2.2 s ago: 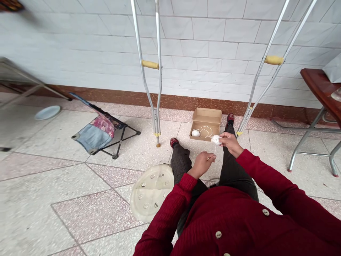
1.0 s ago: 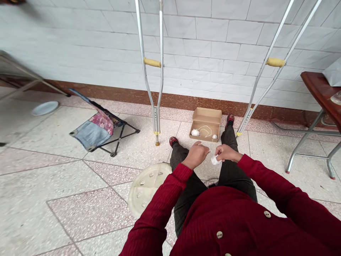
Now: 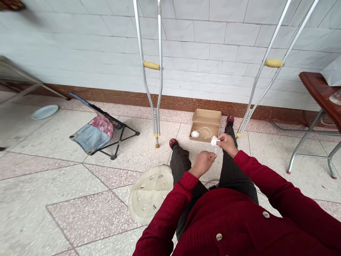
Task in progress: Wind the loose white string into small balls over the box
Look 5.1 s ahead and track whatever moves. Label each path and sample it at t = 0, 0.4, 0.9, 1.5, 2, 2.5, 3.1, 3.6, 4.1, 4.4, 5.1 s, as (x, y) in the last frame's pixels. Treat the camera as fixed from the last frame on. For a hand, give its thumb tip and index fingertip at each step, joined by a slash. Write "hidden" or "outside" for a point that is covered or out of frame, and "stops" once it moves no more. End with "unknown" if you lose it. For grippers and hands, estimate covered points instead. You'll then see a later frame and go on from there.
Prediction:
white string ball on a stick: (214, 142) (215, 162) (212, 144) (214, 143) (216, 152) (217, 136) (216, 141) (217, 168) (216, 142) (213, 158) (215, 139)
left hand: (216, 156)/(214, 162) (209, 151)/(208, 156) (213, 150)/(212, 159) (210, 156)/(210, 163) (215, 154)/(212, 158) (214, 152)/(214, 159) (216, 155)/(215, 161) (213, 155)/(211, 160) (215, 154)/(213, 161) stops
right hand: (216, 143)/(219, 140) (216, 162)/(216, 158) (215, 144)/(216, 141) (215, 145)/(213, 141) (217, 157)/(217, 152) (219, 136)/(219, 133) (216, 143)/(220, 140) (218, 168)/(216, 164) (217, 143)/(219, 140) (214, 158)/(214, 153) (217, 139)/(220, 137)

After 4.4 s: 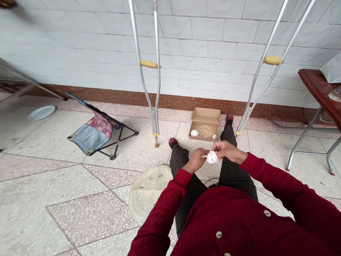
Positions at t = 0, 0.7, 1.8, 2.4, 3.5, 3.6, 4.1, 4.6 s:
white string ball on a stick: (212, 157) (214, 137) (212, 156) (212, 144) (216, 145) (215, 143) (218, 145) (216, 147)
left hand: (211, 154)/(210, 160) (213, 154)/(212, 161) (209, 154)/(209, 159) (212, 152)/(211, 159) (215, 155)/(214, 163) (215, 156)/(214, 164) (209, 156)/(208, 165) (209, 160)/(207, 168)
right hand: (213, 156)/(213, 152) (216, 138)/(219, 135) (213, 156)/(212, 151) (213, 145)/(213, 140) (217, 143)/(216, 144) (216, 143)/(215, 144) (218, 145)/(218, 145) (218, 147)/(217, 147)

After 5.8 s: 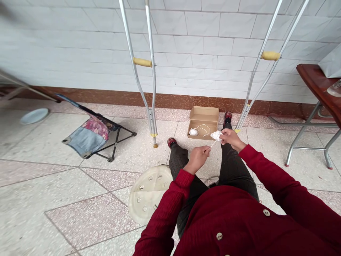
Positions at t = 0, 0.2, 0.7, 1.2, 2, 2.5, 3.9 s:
white string ball on a stick: (216, 135) (213, 136) (214, 154) (213, 140) (211, 138) (215, 148) (203, 98)
left hand: (210, 149)/(209, 156) (209, 148)/(208, 155) (211, 144)/(209, 148) (206, 146)/(206, 152) (207, 146)/(208, 150) (209, 144)/(208, 149) (199, 124)/(198, 113)
right hand: (216, 136)/(220, 135) (217, 136)/(215, 134) (215, 155)/(217, 151) (213, 140)/(212, 139) (212, 137)/(211, 136) (215, 150)/(216, 147) (207, 100)/(205, 95)

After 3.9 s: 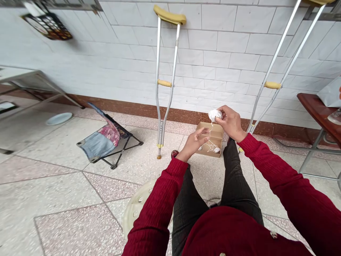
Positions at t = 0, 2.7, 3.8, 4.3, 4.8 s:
white string ball on a stick: (215, 115) outside (227, 141) (223, 145) (221, 135)
left hand: (210, 137)/(209, 128) (203, 116)/(203, 120) (202, 153)/(203, 151) (206, 156)/(206, 156) unknown
right hand: (218, 117)/(217, 113) (286, 20)/(288, 24) (228, 141)/(229, 142) (223, 144)/(224, 146) (222, 135)/(222, 134)

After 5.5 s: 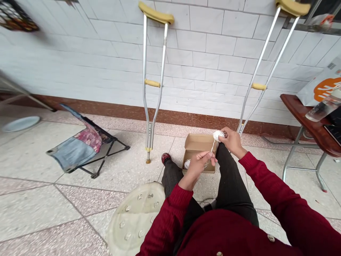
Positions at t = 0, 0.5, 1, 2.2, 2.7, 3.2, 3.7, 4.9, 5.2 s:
white string ball on a stick: (218, 136) (214, 138) (211, 140) (222, 109) (212, 125) (212, 125) (210, 124) (215, 120) (222, 109)
left hand: (212, 151)/(215, 157) (201, 157)/(201, 155) (208, 148)/(209, 155) (202, 138)/(202, 132) (210, 132)/(211, 136) (209, 135)/(212, 141) (210, 147)/(213, 155) stops
right hand: (220, 137)/(220, 133) (216, 139)/(216, 136) (213, 142)/(212, 138) (225, 109)/(225, 105) (213, 125)/(213, 120) (213, 125)/(213, 121) (212, 123)/(214, 122) (216, 118)/(219, 120) (222, 107)/(225, 111)

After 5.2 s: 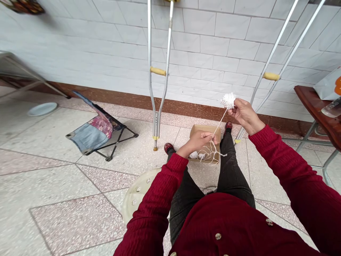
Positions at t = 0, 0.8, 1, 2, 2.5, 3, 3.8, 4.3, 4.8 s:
white string ball on a stick: (229, 100) (225, 117) (225, 112) (224, 112) (226, 114) (219, 134) (220, 144) (227, 124) (228, 119)
left hand: (216, 136)/(218, 144) (214, 140)/(214, 147) (215, 140)/(217, 145) (219, 135)/(223, 142) (214, 141)/(216, 147) (216, 139)/(215, 146) (216, 143)/(215, 149) (209, 141)/(212, 140) (204, 138)/(205, 135)
right hand: (230, 98)/(232, 102) (224, 115)/(224, 115) (226, 109)/(226, 112) (226, 111)/(228, 112) (225, 110)/(226, 111) (218, 135)/(221, 134) (220, 145)/(219, 140) (227, 121)/(226, 122) (229, 116)/(228, 116)

